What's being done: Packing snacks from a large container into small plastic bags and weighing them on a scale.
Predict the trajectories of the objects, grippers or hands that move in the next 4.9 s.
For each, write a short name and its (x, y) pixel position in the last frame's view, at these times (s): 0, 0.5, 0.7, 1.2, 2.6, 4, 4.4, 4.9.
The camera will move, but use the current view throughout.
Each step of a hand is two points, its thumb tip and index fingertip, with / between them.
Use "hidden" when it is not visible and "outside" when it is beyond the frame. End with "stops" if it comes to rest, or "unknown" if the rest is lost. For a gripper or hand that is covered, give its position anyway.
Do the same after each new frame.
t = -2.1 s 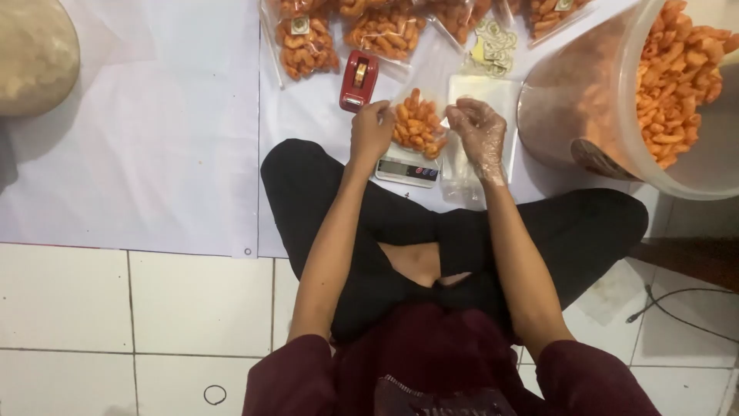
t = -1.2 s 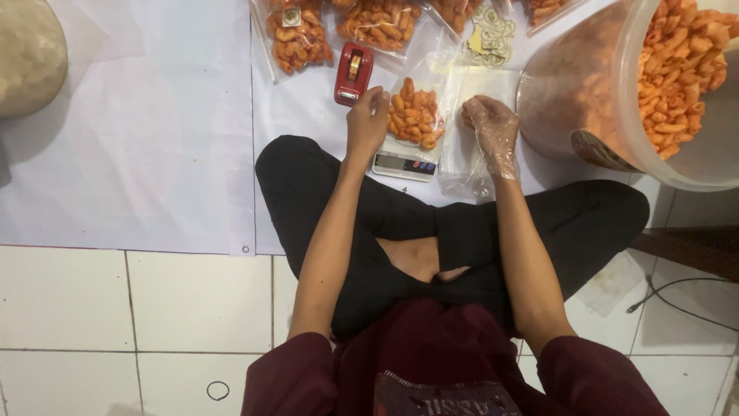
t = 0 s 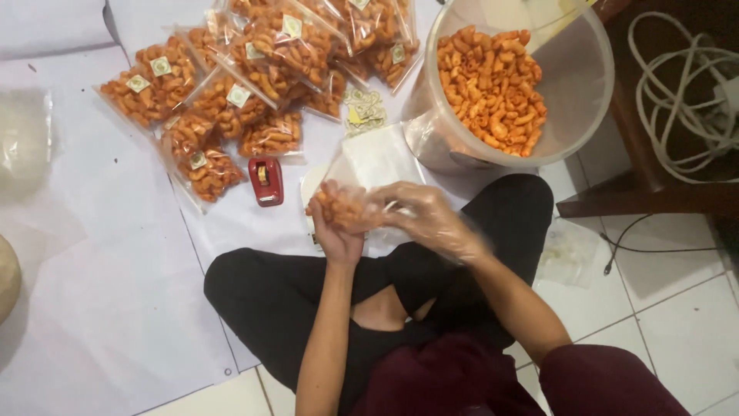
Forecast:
small clear plastic bag of orange snacks: (345, 205) (350, 205) (349, 203) (350, 209) (350, 207) (361, 204) (341, 199) (337, 195)
left hand: (311, 198)/(332, 183) (323, 202)/(317, 202) (323, 193)/(342, 179) (316, 190)/(343, 184) (318, 181)/(346, 181) (335, 191)/(349, 177) (309, 192)/(331, 174) (308, 189)/(328, 174)
right hand: (372, 218)/(370, 200) (498, 126)/(488, 119) (487, 132)/(485, 123) (495, 126)/(485, 127) (368, 234)/(365, 221) (413, 186)/(414, 197) (505, 68)/(500, 70) (469, 47)/(473, 41)

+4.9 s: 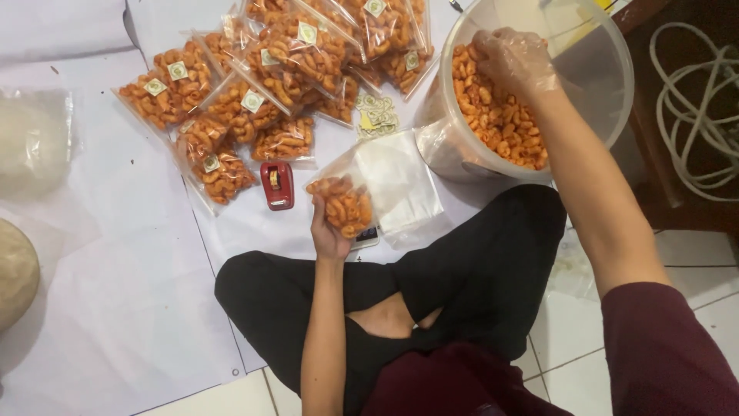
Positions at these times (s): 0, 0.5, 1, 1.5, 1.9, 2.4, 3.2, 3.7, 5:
small clear plastic bag of orange snacks: (345, 202) (346, 202) (346, 204) (345, 206) (349, 204) (350, 203) (351, 204) (350, 205) (359, 215)
left hand: (317, 196)/(337, 180) (318, 195)/(339, 180) (318, 196)/(341, 180) (318, 197)/(341, 183) (323, 195)/(344, 179) (322, 195)/(342, 179) (325, 196)/(345, 179) (323, 196)/(344, 180) (374, 224)/(368, 196)
right hand: (483, 58)/(486, 51) (489, 56)/(481, 57) (497, 67)/(500, 42) (490, 108)/(490, 98) (484, 101)/(482, 85) (469, 107)/(485, 119) (489, 102)/(480, 110) (491, 78)/(487, 73) (372, 205)/(353, 185)

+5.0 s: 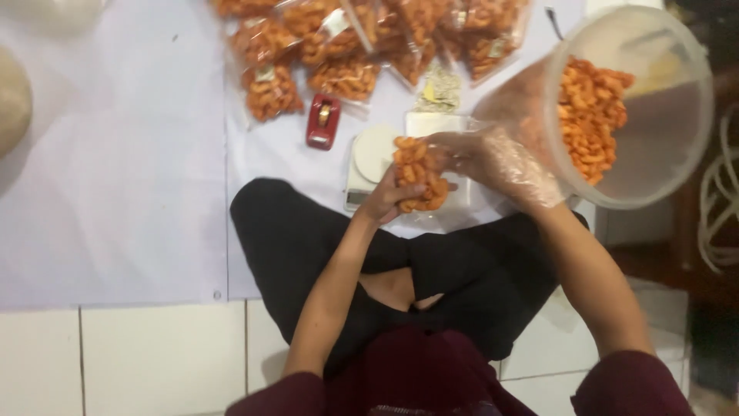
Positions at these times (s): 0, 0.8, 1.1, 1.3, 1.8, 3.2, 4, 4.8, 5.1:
small clear plastic bag of orange snacks: (421, 173) (397, 159) (395, 159) (394, 159) (398, 157) (412, 161) (407, 158) (416, 162) (424, 163)
left hand: (434, 187)/(436, 158) (392, 163)/(399, 135) (389, 162)/(398, 136) (388, 162)/(399, 139) (393, 159)/(404, 131) (409, 172)/(413, 125) (405, 167)/(408, 123) (417, 179)/(412, 123) (425, 181)/(430, 138)
right hand: (441, 167)/(427, 141) (564, 91)/(581, 100) (570, 91)/(569, 92) (579, 106)/(568, 88) (599, 86)/(605, 62) (567, 105)/(561, 101) (578, 130)/(580, 133) (469, 163)/(467, 136) (440, 168)/(432, 150)

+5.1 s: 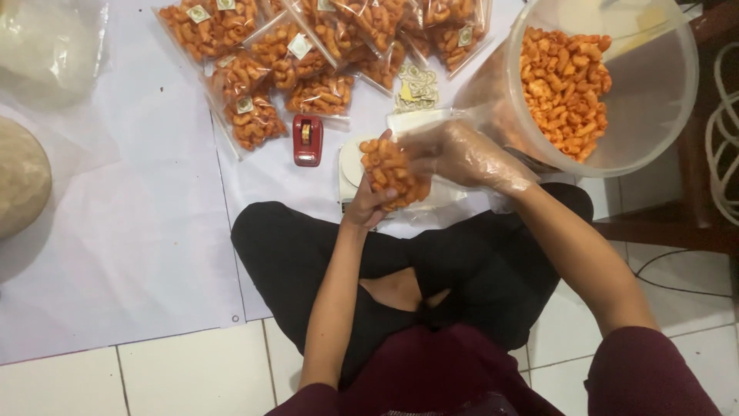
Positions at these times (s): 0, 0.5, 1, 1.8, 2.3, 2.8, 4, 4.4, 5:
small clear plastic bag of orange snacks: (395, 171) (374, 155) (392, 163) (398, 165) (382, 159) (368, 160) stops
left hand: (398, 188)/(397, 145) (383, 168)/(350, 125) (370, 164)/(361, 138) (383, 158)/(375, 142) (366, 142)/(361, 137) (340, 140)/(325, 136) (333, 139)/(325, 136) (334, 138)/(327, 137) (337, 142)/(337, 143)
right hand: (406, 175)/(397, 158) (435, 162)/(454, 143) (428, 156)/(436, 155) (418, 159)/(422, 141) (393, 139)/(397, 129) (393, 137)/(398, 131) (403, 131)/(408, 130) (402, 131)/(406, 130) (393, 129)/(395, 130)

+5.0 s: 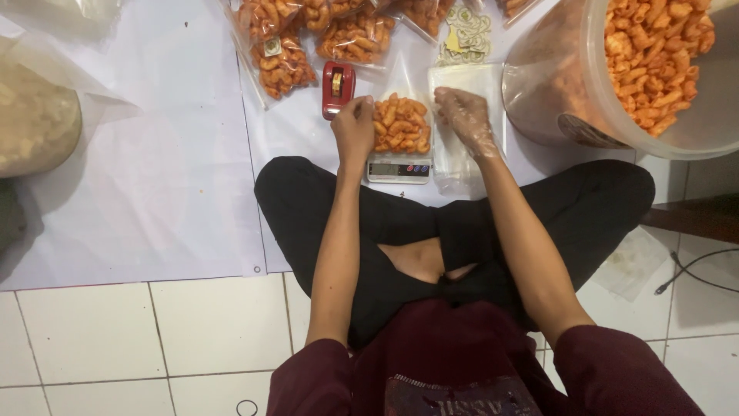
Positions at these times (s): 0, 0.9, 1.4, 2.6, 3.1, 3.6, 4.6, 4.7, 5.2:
small clear plastic bag of orange snacks: (402, 121) (410, 109) (397, 117) (406, 133) (400, 127) (404, 126) (420, 140) (424, 143) (436, 143)
left hand: (369, 98)/(370, 98) (362, 118)/(401, 96) (372, 117)/(390, 94) (380, 109)/(404, 97) (372, 113)/(397, 101) (375, 113)/(399, 101) (395, 117)/(418, 107) (397, 116)/(424, 102) (426, 137)/(436, 108)
right hand: (433, 87)/(435, 87) (449, 102)/(447, 101) (633, 9)/(629, 0) (471, 138)/(454, 128) (616, 25)/outside (618, 27)/(613, 28) (464, 167)/(466, 153) (458, 179)/(457, 169) (464, 166)/(456, 141)

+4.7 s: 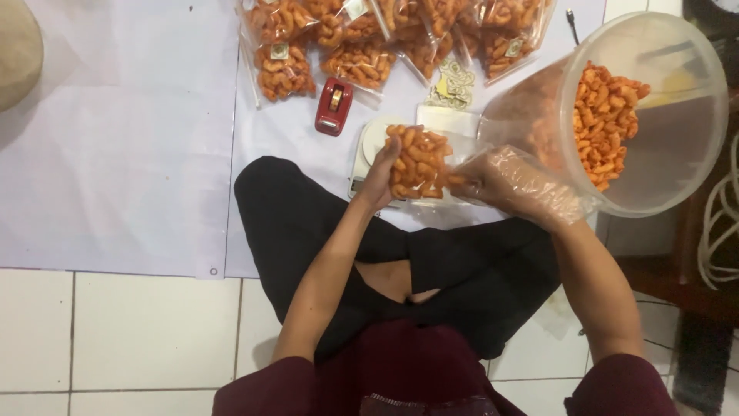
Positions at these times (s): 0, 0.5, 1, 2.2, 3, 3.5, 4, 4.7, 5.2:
small clear plastic bag of orange snacks: (420, 162) (431, 164) (430, 167) (391, 142) (399, 143) (413, 161) (400, 168) (414, 163) (397, 153)
pinch of orange snack pieces: (456, 180) (470, 170) hidden hidden hidden hidden hidden hidden hidden
left hand: (400, 133)/(421, 128) (419, 159)/(429, 135) (417, 163)/(434, 134) (379, 138)/(387, 124) (394, 143)/(402, 117) (409, 157)/(421, 142) (420, 157)/(427, 141) (407, 158)/(426, 135) (380, 140)/(392, 138)
right hand: (448, 199)/(447, 190) (459, 186)/(452, 164) (460, 194)/(449, 185) (590, 98)/(601, 94) (585, 71)/(589, 58) (458, 146)/(430, 134) (396, 158)/(366, 155) (478, 161)/(449, 149) (509, 153)/(511, 145)

